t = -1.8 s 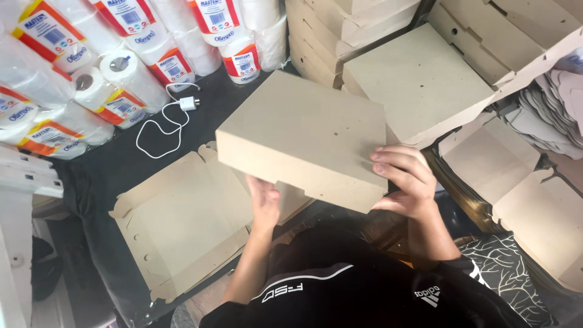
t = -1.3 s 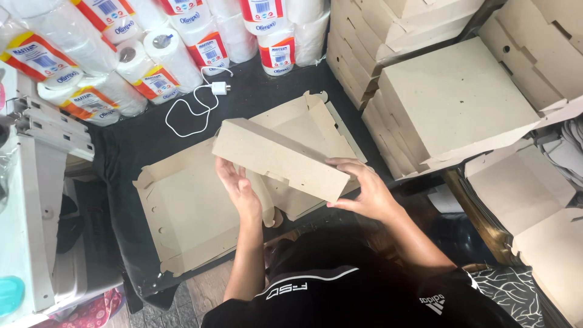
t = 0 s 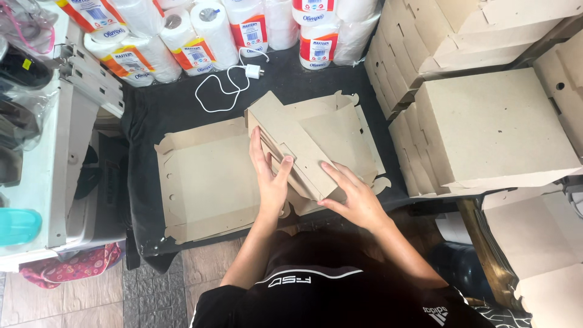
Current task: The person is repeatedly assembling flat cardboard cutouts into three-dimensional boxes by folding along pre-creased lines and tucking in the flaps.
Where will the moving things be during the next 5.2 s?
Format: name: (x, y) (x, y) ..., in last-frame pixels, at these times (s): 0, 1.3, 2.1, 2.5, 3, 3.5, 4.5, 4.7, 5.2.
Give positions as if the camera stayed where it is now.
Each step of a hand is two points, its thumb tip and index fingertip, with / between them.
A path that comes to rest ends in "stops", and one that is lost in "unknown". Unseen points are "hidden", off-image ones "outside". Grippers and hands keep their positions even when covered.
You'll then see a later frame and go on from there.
brown cardboard pizza box: (291, 150) (310, 130) (279, 144) (280, 149) stops
left hand: (292, 156)/(256, 129) (296, 197)/(266, 157) (226, 180)/(207, 177) (231, 188)/(212, 182) (313, 194)/(311, 180) (337, 183)/(343, 172) (340, 147)/(340, 135) (331, 115)/(328, 97) (328, 103)/(329, 99)
right hand: (321, 204)/(323, 162) (348, 165)/(364, 135) (364, 158)/(373, 140) (355, 171)/(368, 147) (356, 180)/(363, 158) (352, 181)/(365, 160) (371, 178)/(368, 163) (370, 181)/(367, 164) (368, 184)/(366, 165)

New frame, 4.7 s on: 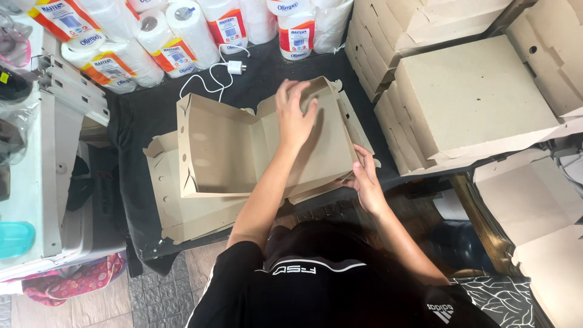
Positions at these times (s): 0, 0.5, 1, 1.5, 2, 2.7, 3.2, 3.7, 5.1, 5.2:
brown cardboard pizza box: (264, 144) (265, 142) (264, 141) (265, 140) (265, 139) (255, 145) (248, 149) stops
left hand: (313, 99)/(308, 82) (310, 90)/(311, 85) (305, 90)/(307, 89) (305, 90)/(305, 71) (303, 127)/(303, 120) (252, 197)/(251, 187) (246, 193)/(247, 193) (242, 189)/(244, 180) (238, 191)/(239, 188) (234, 187)/(236, 182)
right hand: (357, 161)/(353, 145) (356, 164)/(353, 147) (357, 164)/(352, 147) (369, 158)/(357, 142) (375, 157)/(358, 141) (358, 156)/(355, 142) (324, 153)/(328, 142) (245, 197)/(235, 185) (238, 205)/(237, 189) (238, 206)/(237, 187)

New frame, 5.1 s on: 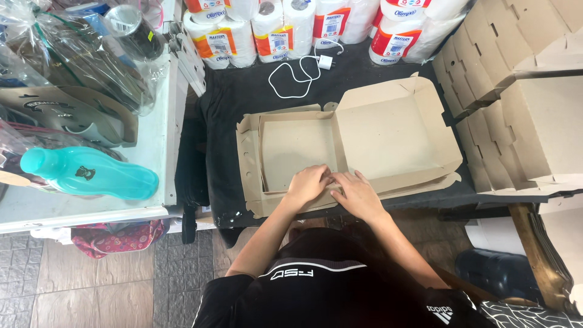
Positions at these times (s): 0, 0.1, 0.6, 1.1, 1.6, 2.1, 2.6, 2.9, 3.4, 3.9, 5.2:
left hand: (328, 179)/(327, 176) (326, 175)/(325, 171) (330, 131)/(328, 118) (317, 118)/(322, 113) (314, 116)/(318, 113) (316, 114)/(318, 114) (315, 114)/(316, 114) (314, 115)/(316, 114) (317, 121)/(321, 109) (341, 140)/(335, 125) (330, 149)/(325, 142)
right hand: (332, 192)/(330, 177) (332, 193)/(331, 176) (336, 196)/(335, 180) (338, 199)/(334, 182) (341, 200)/(334, 179) (342, 201)/(334, 178) (343, 199)/(336, 180) (343, 199)/(337, 180) (346, 200)/(340, 179) (357, 200)/(348, 184) (355, 185)/(342, 175)

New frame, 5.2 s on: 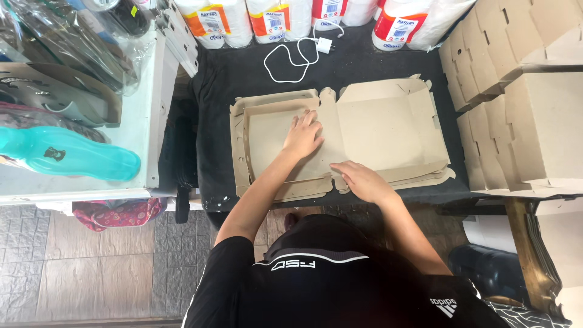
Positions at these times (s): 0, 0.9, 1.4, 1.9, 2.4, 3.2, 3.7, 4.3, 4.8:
left hand: (323, 139)/(320, 130) (248, 171)/(249, 173) (245, 172)/(248, 172) (258, 166)/(254, 168) (255, 168)/(251, 169) (251, 169)/(251, 170) (250, 166)/(255, 167) (253, 163)/(255, 162) (247, 139)/(245, 131)
right hand: (344, 177)/(332, 166) (276, 180)/(269, 177) (262, 154)/(257, 142) (260, 152)/(259, 141) (260, 153)/(258, 142) (261, 154)/(258, 142) (261, 154)/(258, 141) (261, 152)/(258, 141) (259, 157)/(256, 140)

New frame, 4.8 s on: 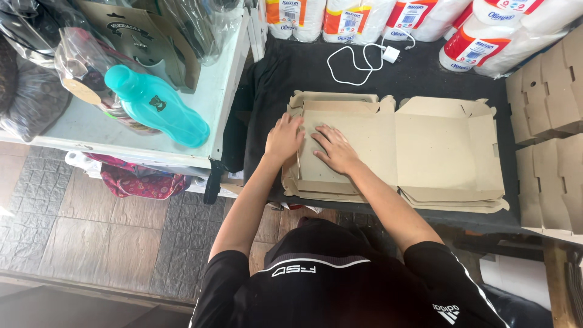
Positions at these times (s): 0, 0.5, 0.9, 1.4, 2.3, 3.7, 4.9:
brown cardboard pizza box: (394, 148) (394, 147) (396, 146) (396, 147) (392, 148) (414, 150) (414, 150)
left hand: (303, 132)/(302, 124) (303, 110)/(301, 110) (303, 111)/(303, 105) (303, 117)/(306, 113) (301, 117)/(298, 102) (329, 148)/(326, 123) (523, 203)/(528, 186)
right hand: (311, 152)/(310, 135) (313, 150)/(312, 135) (313, 150)/(313, 135) (313, 150)/(312, 135) (317, 155)/(315, 139) (349, 173)/(349, 159) outside

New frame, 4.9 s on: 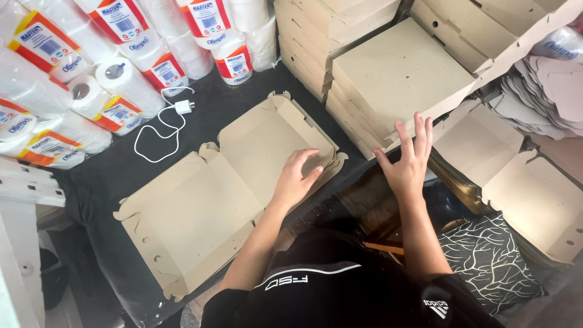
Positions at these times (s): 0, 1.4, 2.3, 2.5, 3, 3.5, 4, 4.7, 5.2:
brown cardboard pizza box: (401, 77) (323, 108) (217, 183) (214, 187) (213, 184) (218, 164) (233, 157) (235, 162) (234, 163)
left hand: (322, 168)/(319, 151) (254, 189)/(246, 171) (194, 212)/(129, 199) (193, 210)/(125, 202) (188, 196)/(131, 179) (163, 199)/(122, 182) (161, 209)/(151, 194) (235, 218)/(235, 217) (236, 210)/(235, 212)
right hand: (375, 148)/(397, 123) (325, 179)/(342, 155) (249, 221)/(250, 186) (246, 225)/(250, 188) (240, 232)/(232, 193) (257, 192)/(258, 157) (302, 154)/(303, 133) (302, 156)/(300, 138) (295, 160)/(294, 138)

